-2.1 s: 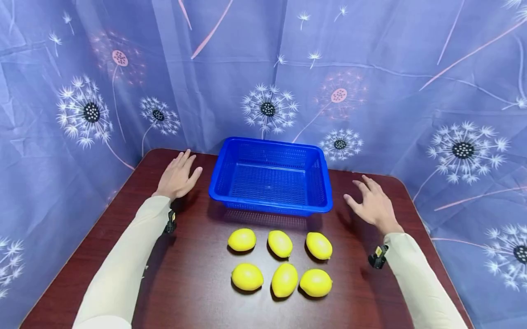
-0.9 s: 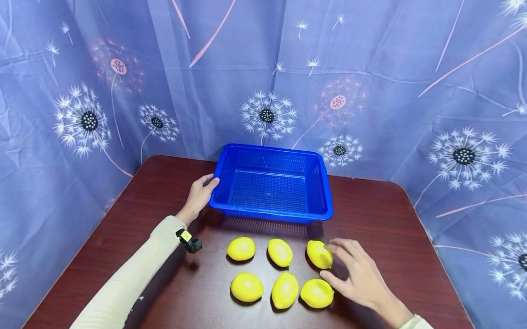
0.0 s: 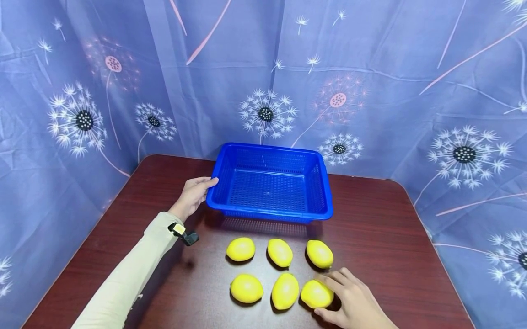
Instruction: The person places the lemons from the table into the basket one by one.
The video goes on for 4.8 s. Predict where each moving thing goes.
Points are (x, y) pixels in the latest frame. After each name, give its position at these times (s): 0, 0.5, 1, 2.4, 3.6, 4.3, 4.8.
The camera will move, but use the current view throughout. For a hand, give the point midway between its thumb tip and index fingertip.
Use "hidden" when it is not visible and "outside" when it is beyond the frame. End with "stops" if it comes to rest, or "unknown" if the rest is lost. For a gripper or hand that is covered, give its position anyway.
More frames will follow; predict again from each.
yellow lemon: (317, 294) (334, 254) (326, 200) (290, 170) (289, 175) stops
right hand: (317, 295) (336, 255) (329, 201) (294, 171) (310, 160) (338, 230) (323, 247)

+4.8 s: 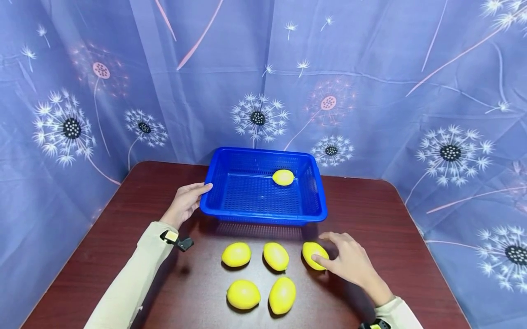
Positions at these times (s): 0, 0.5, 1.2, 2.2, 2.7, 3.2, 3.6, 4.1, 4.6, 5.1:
yellow lemon: (315, 256) (315, 255) (323, 252) (317, 201) (300, 179) (290, 175) (282, 178) (281, 185) (285, 193) (283, 189)
right hand: (318, 247) (314, 254) (323, 251) (319, 203) (302, 182) (292, 178) (285, 181) (285, 188) (285, 185) (292, 176)

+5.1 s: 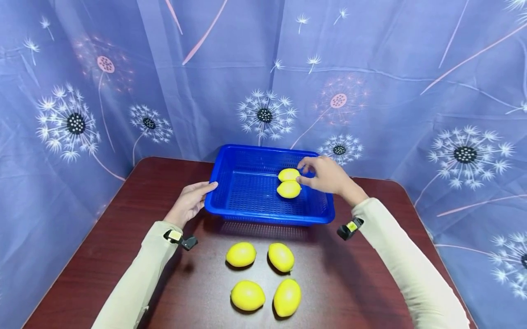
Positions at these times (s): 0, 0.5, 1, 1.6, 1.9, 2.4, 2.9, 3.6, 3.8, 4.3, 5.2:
yellow lemon: (287, 298) (287, 298) (287, 298) (287, 298) (287, 298) (287, 297) (296, 276) (303, 207) (299, 192) (288, 171) (271, 171)
right hand: (299, 176) (303, 212) (298, 255) (288, 289) (288, 299) (288, 298) (298, 276) (307, 207) (302, 190) (290, 170) (272, 171)

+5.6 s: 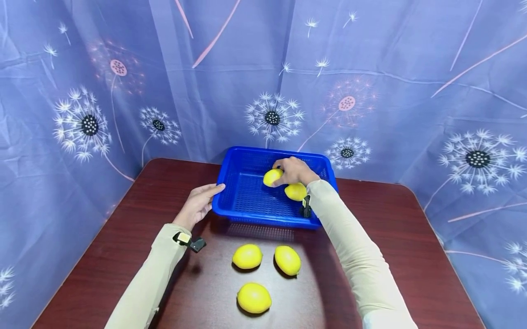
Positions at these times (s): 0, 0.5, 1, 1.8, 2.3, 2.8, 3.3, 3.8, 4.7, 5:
yellow lemon: (287, 260) (287, 260) (287, 260) (287, 260) (287, 260) (288, 260) (292, 256) (300, 243) (300, 199) (294, 192)
right hand: (275, 177) (279, 168) (298, 177) (299, 247) (288, 256) (287, 259) (291, 256) (299, 244) (302, 199) (295, 193)

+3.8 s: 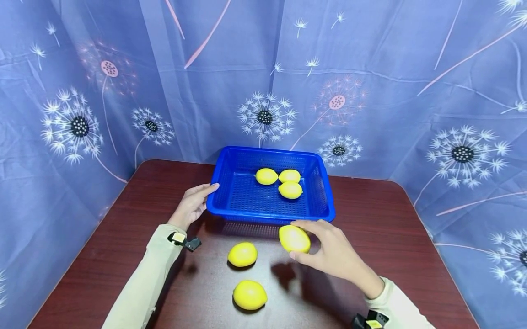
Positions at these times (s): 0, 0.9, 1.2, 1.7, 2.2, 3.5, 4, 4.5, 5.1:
yellow lemon: (294, 239) (293, 196) (287, 190) (278, 183) (270, 181) (264, 207) stops
right hand: (293, 240) (295, 196) (288, 190) (279, 184) (272, 182) (274, 175) (276, 216) (264, 261) (248, 291)

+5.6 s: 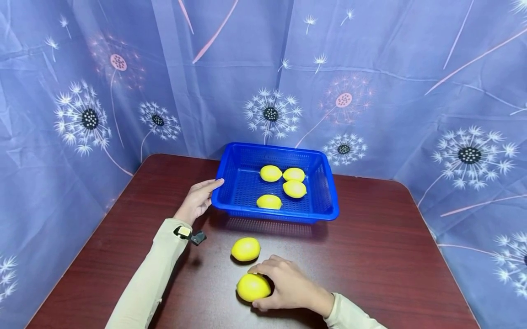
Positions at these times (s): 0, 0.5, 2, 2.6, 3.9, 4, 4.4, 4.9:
yellow lemon: (254, 288) (259, 277) (279, 187) (272, 180) (272, 185) stops
right hand: (254, 291) (258, 279) (281, 187) (275, 181) (274, 168) (276, 167) (274, 184) (262, 227)

